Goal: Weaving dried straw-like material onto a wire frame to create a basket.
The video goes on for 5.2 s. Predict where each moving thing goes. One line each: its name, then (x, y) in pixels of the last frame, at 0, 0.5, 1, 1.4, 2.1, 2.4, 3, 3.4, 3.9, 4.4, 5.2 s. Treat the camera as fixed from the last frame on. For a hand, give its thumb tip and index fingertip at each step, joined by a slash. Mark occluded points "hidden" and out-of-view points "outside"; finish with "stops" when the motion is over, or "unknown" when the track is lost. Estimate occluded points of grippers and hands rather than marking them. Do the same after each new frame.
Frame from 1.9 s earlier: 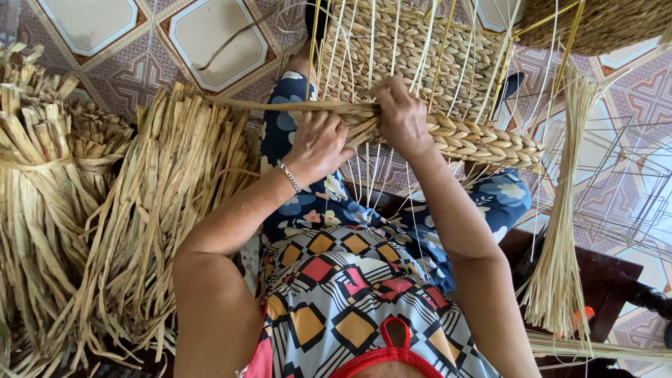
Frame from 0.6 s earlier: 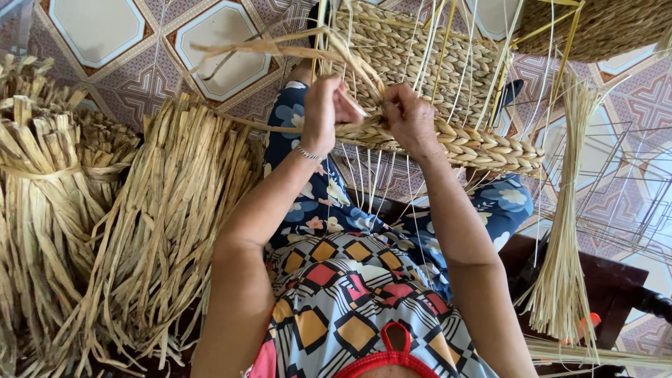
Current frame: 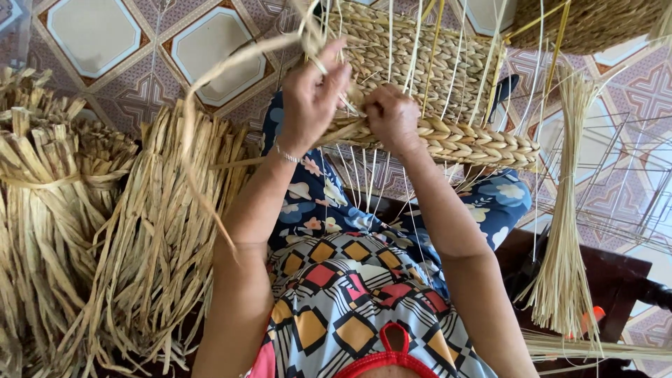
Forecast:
woven straw basket on yellow wire frame: (422, 89) (421, 88) (420, 89) (418, 86) (423, 82) (420, 83) (414, 83) (398, 82) (392, 83) (398, 79) (403, 77)
long dried straw strand: hidden hidden hidden hidden hidden hidden hidden hidden (198, 141) (119, 110) (220, 88)
left hand: (354, 74)/(358, 52) (316, 58)/(291, 29) (339, 111)/(335, 109) (343, 122)/(343, 116) (353, 83)/(349, 87) (343, 109)/(342, 117) (320, 109)/(311, 105) (195, 112)/(197, 113) (213, 148)/(212, 151) (177, 67)/(191, 43) (350, 104)/(346, 97)
right hand: (372, 99)/(370, 105) (379, 108)/(370, 114) (370, 95)/(381, 89) (362, 106)/(358, 103) (369, 104)/(366, 108) (360, 96)/(359, 99) (360, 95)/(364, 105) (358, 96)/(363, 98) (358, 93)/(361, 92) (367, 93)/(371, 91) (367, 85)/(368, 88)

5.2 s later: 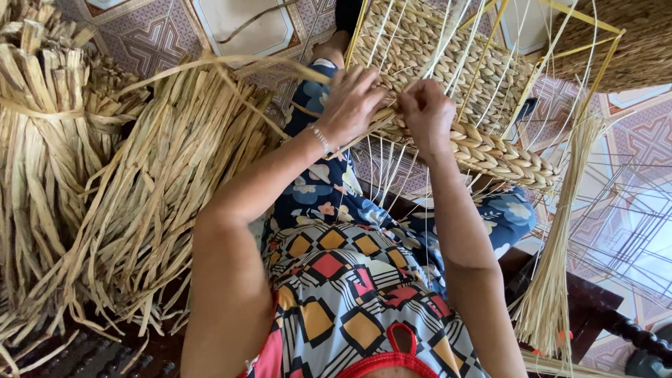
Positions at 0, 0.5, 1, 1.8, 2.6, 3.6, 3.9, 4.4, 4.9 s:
woven straw basket on yellow wire frame: (446, 89) (451, 87) (458, 95) (458, 95) (458, 91) (464, 90) stops
long dried straw strand: (252, 61) (261, 91) hidden hidden hidden hidden hidden hidden hidden
left hand: (385, 105)/(382, 98) (340, 97)/(334, 99) (384, 88)/(379, 74) (353, 110)/(348, 89) (339, 103)/(336, 92) (358, 85)/(367, 98) (355, 99)/(344, 91) (354, 139)/(343, 114) (356, 56)/(338, 42)
right hand: (407, 89)/(408, 92) (389, 98)/(382, 94) (401, 100)/(401, 100) (383, 98)/(382, 105) (379, 103)/(370, 91) (380, 90)/(380, 87) (373, 92)/(374, 99) (371, 86)/(379, 70) (359, 94)/(362, 92)

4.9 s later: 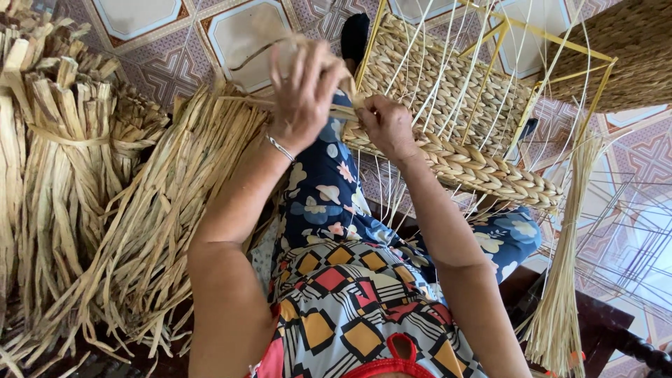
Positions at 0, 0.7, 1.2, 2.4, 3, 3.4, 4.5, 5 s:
woven straw basket on yellow wire frame: (454, 105) (462, 117) (457, 120) stops
thin pale binding strip: hidden hidden hidden outside (574, 23) outside outside outside
left hand: (353, 76)/(335, 64) (360, 97)/(373, 86) (310, 95)/(313, 88) (210, 40)/(163, 28) outside (667, 159)/outside (657, 227)/outside outside
right hand: (357, 110)/(360, 109) (353, 107)/(358, 117) (398, 69)/(415, 44) outside (539, 27)/(541, 26) outside (653, 208)/(648, 213) (669, 208)/(654, 213)

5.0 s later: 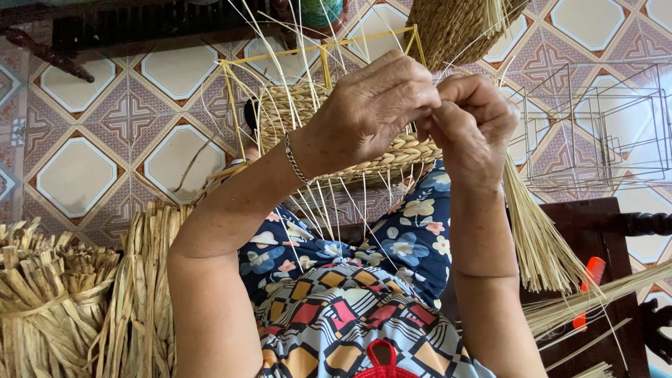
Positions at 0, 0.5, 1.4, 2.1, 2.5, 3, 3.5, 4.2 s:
woven straw basket on yellow wire frame: (331, 126) (331, 126) (331, 126) (331, 126) (331, 126) (337, 132) (345, 131) (354, 128)
thin pale binding strip: (439, 94) (454, 87) (355, 55) (304, 130) (285, 157) (269, 155) (274, 164) (250, 140)
left hand: (433, 111)/(434, 100) (443, 110)/(448, 94) (284, 15)/(285, 18) (218, 112)/(219, 114) (274, 144)/(272, 154) (269, 157)/(263, 158) (265, 163)/(259, 156) (269, 156)/(266, 149)
right hand: (442, 97)/(437, 106) (450, 98)/(444, 106) (538, 0)/(523, 10) (528, 51)/(504, 40) (302, 143)/(296, 147) (280, 146)/(284, 154) (289, 150)/(287, 157) (485, 212)/(478, 216)

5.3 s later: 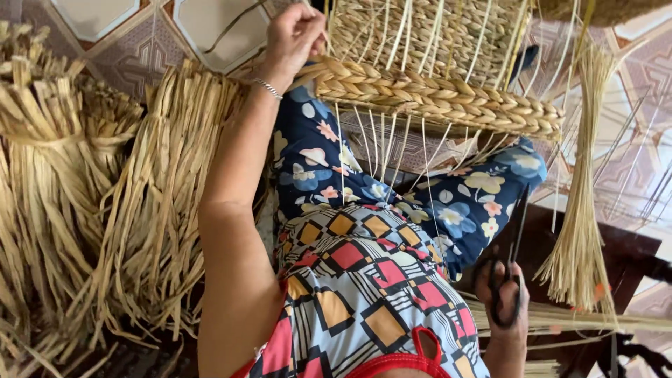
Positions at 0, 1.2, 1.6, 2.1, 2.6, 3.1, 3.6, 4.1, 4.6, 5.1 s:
woven straw basket on yellow wire frame: (430, 58) (430, 58) (430, 58) (430, 58) (430, 58) (430, 58) (420, 75) (423, 66) stops
black scissors: (509, 271) (371, 124) (573, 223) (503, 263) hidden hidden hidden hidden hidden hidden
thin pale binding strip: (323, 31) (318, 31) (288, 60) (279, 87) (208, 97) (233, 133) (298, 189) (301, 188) (296, 170) (298, 169)
left hand: (320, 17)/(319, 21) (310, 3)/(315, 6) (284, 50)/(292, 47) (283, 100)/(288, 94) (218, 109)/(232, 105) (245, 146)/(257, 143) (311, 120)/(314, 115) (314, 122)/(315, 117) (322, 98)/(316, 99) (321, 90)/(318, 84)
right hand: (521, 270)/(504, 267) (376, 146)/(391, 114) (552, 218)/(568, 217) (496, 261)/(524, 266) (351, 121)/(346, 110) (304, 102)/(298, 101) (289, 60)/(279, 42) (298, 94)/(297, 79) (310, 64)/(317, 67) (311, 57)/(312, 60)

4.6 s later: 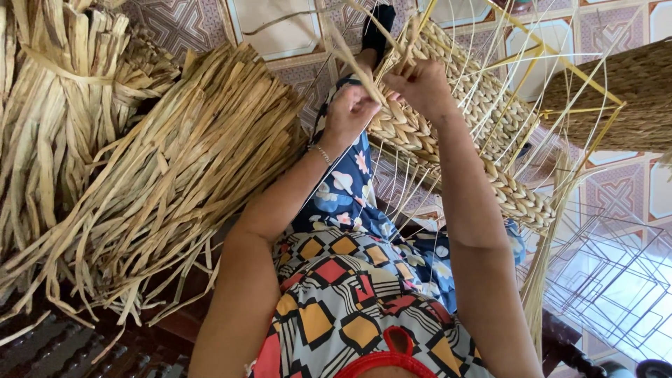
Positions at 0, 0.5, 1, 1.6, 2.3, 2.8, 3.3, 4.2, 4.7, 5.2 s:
thin pale binding strip: (331, 168) (334, 168) (341, 161) (340, 157) (340, 152) (338, 155) (337, 159) (342, 162) (343, 162) (336, 164)
left hand: (383, 111)/(375, 109) (386, 104)/(383, 96) (379, 87)/(371, 69) (403, 104)/(396, 98) (390, 77)/(387, 87) (379, 82)/(378, 85) (404, 91)/(401, 86) (412, 99)/(415, 98) (407, 94)/(404, 92) (415, 82)/(421, 91)
right hand: (389, 76)/(392, 82) (393, 71)/(392, 73) (394, 78)/(399, 66) (404, 79)/(420, 56) (458, 62)/(442, 57) (447, 63)/(433, 79) (401, 147)/(381, 135) (428, 87)/(430, 75) (413, 101)/(433, 110) (470, 146)/(474, 159)

